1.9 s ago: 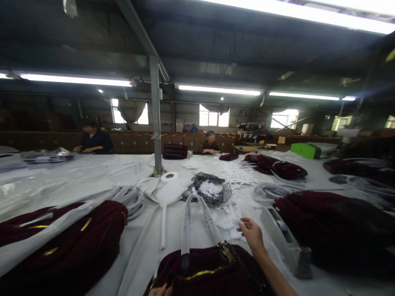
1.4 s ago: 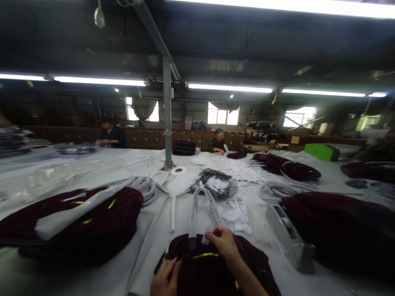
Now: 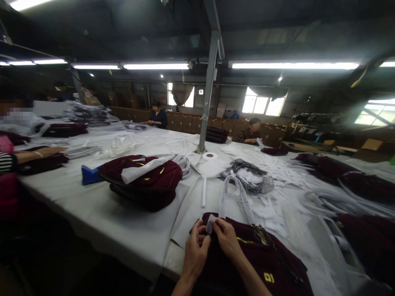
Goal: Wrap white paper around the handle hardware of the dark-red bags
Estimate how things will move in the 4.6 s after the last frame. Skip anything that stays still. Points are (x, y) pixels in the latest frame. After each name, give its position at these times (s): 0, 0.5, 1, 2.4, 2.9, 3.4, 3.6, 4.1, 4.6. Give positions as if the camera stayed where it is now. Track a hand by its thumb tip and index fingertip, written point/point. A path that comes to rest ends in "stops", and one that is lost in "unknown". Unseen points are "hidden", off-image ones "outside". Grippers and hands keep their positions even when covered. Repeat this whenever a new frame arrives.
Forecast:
small white paper piece: (210, 224) (208, 225) (207, 227) (208, 230) (210, 230) (211, 231) (212, 231) (213, 230) (215, 233)
left hand: (208, 233)/(203, 221) (207, 231)/(204, 233) (208, 233)/(208, 233) unknown
right hand: (212, 222)/(208, 223) (211, 228)/(208, 220) (212, 227)/(207, 225) (210, 236)/(205, 235) (212, 235)/(207, 234) (212, 235)/(209, 235) (212, 235)/(209, 236) (214, 235)/(211, 237) (214, 236)/(213, 240)

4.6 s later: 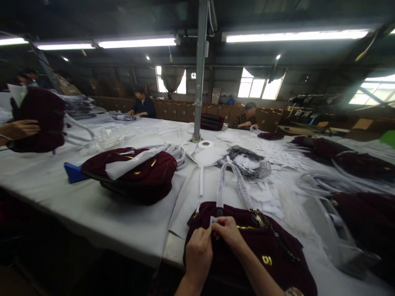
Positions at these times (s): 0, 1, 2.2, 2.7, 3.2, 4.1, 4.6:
piece of clear tape: hidden hidden hidden (365, 257) (352, 258) (211, 227) (210, 227)
right hand: (212, 225)/(211, 229) (216, 222)/(214, 227) (364, 242)/(357, 247) (375, 262)/(368, 263) (348, 260)/(342, 262) (213, 227)/(214, 235) (212, 228)/(214, 233)

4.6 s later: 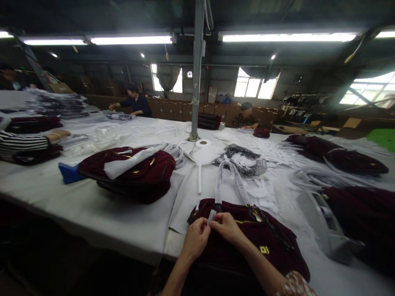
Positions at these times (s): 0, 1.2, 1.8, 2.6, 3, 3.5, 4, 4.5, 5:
gold chain charm with dark tassels: (259, 217) (259, 217) (259, 217) (259, 217) (259, 217) (259, 217) (259, 217) (253, 212) (255, 209)
left hand: (208, 224)/(210, 227) (206, 219)/(207, 225) (207, 224)/(211, 226) (207, 226)/(210, 225) (209, 241)/(215, 229) (213, 224)/(212, 222) (215, 225)/(212, 222) (214, 224)/(206, 212) (246, 260)/(253, 245)
right hand: (212, 223)/(214, 228) (224, 211)/(219, 209) (211, 222)/(207, 219) (212, 222)/(211, 222) (211, 218)/(212, 222) (213, 220)/(212, 220) (220, 217)/(217, 213) (256, 211)/(258, 213) (254, 205)/(258, 208)

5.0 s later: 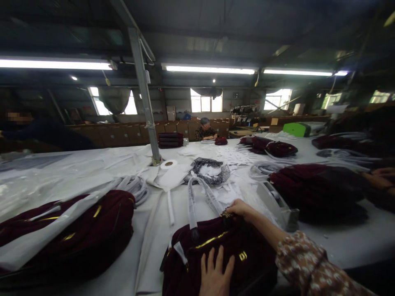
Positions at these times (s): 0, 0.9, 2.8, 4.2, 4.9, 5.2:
gold chain charm with dark tassels: (228, 215) (230, 238) (221, 227) hidden (225, 230) (228, 234)
large white paper sheet: hidden (170, 178) (170, 178) (169, 178) (180, 194) (199, 256)
left hand: (232, 276)/(234, 256) (229, 226)/(228, 231) (217, 208)/(215, 210) (174, 183)/(173, 186) (169, 217)/(165, 221) (182, 259)/(179, 254)
right hand: (226, 213)/(229, 215) (227, 224)/(228, 232) (223, 225)/(219, 233) unknown

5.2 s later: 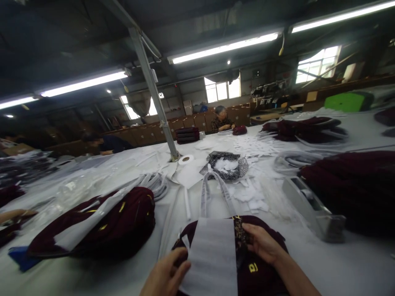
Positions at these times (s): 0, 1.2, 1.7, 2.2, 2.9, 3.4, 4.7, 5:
gold chain charm with dark tassels: (242, 238) hidden (249, 230) (250, 239) (248, 246) (250, 246) (252, 252) (251, 269)
large white paper sheet: (211, 257) hidden (253, 261) (259, 264) (260, 264) (262, 267) (257, 268) (252, 270)

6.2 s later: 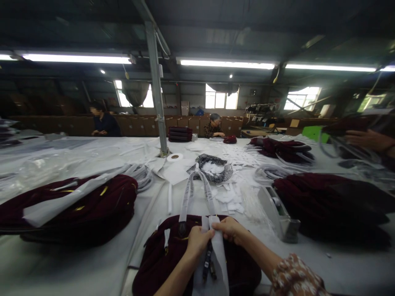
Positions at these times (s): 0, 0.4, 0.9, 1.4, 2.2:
large white paper sheet: (211, 258) (214, 259) (220, 262) (225, 264) (210, 261)
left hand: (214, 231)/(213, 236) (213, 226)/(211, 238) (211, 228)/(215, 233) (220, 234)/(218, 226) (214, 223)/(216, 230)

